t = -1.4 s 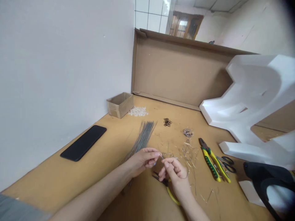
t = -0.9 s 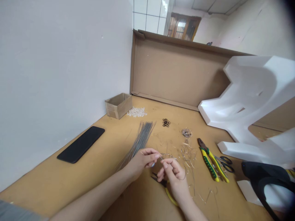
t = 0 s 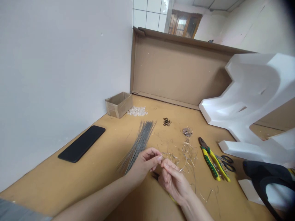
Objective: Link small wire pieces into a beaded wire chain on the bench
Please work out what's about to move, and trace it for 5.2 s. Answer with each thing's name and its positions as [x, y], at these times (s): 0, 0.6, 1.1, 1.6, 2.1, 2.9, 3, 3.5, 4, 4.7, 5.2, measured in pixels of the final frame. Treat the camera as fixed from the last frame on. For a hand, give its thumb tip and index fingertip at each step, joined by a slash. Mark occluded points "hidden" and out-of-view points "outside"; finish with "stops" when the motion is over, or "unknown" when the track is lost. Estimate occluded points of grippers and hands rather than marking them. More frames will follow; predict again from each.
left hand: [163, 158]/[161, 157] [161, 155]/[160, 160] [161, 158]/[158, 163] [162, 159]/[161, 161] [162, 160]/[161, 163] [160, 156]/[157, 160] [158, 154]/[156, 157] [158, 153]/[155, 153] [160, 155]/[160, 153] [160, 153]/[158, 157] [163, 157]/[160, 162]
right hand: [165, 164]/[163, 167] [163, 165]/[160, 168] [163, 165]/[160, 171] [165, 163]/[163, 170] [163, 166]/[161, 170] [163, 164]/[159, 166] [163, 162]/[158, 165] [161, 163]/[158, 168] [163, 162]/[160, 168] [162, 164]/[160, 169] [164, 165]/[162, 170]

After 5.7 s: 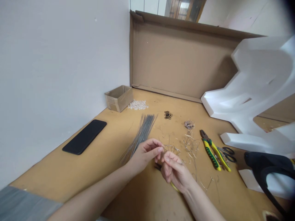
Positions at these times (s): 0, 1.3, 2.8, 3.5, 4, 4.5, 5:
thin curved wire loop: [175, 158] [176, 157] [176, 158] [177, 156] [177, 156] [178, 156] [182, 150]
left hand: [164, 150]/[163, 149] [165, 153]/[164, 154] [165, 153]/[163, 154] [169, 155]/[166, 153] [168, 154]/[166, 157] [157, 142]/[157, 146] [151, 153]/[151, 156]
right hand: [166, 157]/[164, 162] [166, 155]/[164, 159] [168, 154]/[165, 161] [169, 151]/[167, 160] [167, 152]/[165, 156] [169, 153]/[167, 155] [177, 146]/[175, 148]

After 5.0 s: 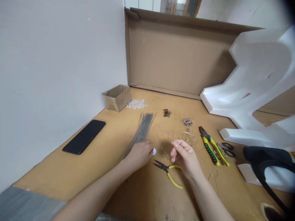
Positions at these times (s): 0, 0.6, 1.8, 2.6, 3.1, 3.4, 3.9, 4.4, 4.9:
thin curved wire loop: [180, 146] [190, 142] [188, 143] [173, 152] stops
left hand: [150, 150]/[151, 153] [162, 155]/[164, 158] [163, 162]/[164, 166] [156, 142]/[156, 145] [156, 142]/[156, 143] stops
right hand: [174, 143]/[173, 144] [184, 140]/[183, 140] [184, 141]/[182, 141] [165, 148]/[166, 152] stops

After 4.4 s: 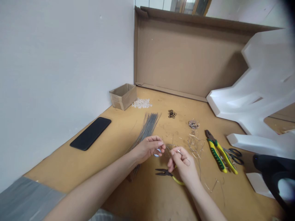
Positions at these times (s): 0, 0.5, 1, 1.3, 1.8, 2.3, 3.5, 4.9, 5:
left hand: [163, 143]/[162, 145] [164, 143]/[163, 144] [165, 143]/[163, 144] [165, 143]/[163, 145] [165, 144]/[164, 146] [167, 146]/[165, 147] [167, 149]/[165, 149] stops

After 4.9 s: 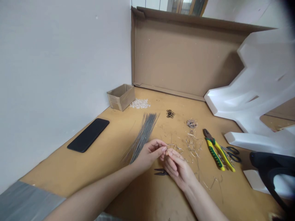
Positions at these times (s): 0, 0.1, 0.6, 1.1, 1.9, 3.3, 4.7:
thin curved wire loop: [176, 154] [176, 155] [176, 156] [176, 156] [177, 155] [180, 161] [177, 157]
left hand: [167, 148]/[166, 148] [166, 148]/[165, 150] [167, 149]/[164, 152] [167, 148]/[167, 149] [166, 150]/[166, 149] [166, 153]/[166, 156] [166, 149]/[164, 151]

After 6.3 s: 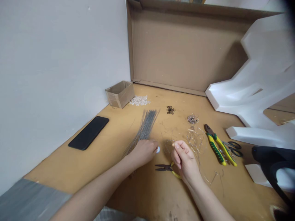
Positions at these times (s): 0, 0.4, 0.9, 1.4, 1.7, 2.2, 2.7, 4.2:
left hand: [155, 148]/[156, 151] [155, 147]/[155, 150] [160, 145]/[159, 147] [165, 142]/[164, 147] [165, 143]/[164, 146] [165, 143]/[164, 146] [167, 144]/[164, 146] [168, 145]/[165, 149]
right hand: [175, 143]/[174, 147] [175, 144]/[173, 147] [172, 145]/[171, 148] [168, 147]/[167, 152] [167, 147]/[166, 153] [167, 147]/[166, 153] [167, 147]/[167, 153] [168, 148]/[166, 156]

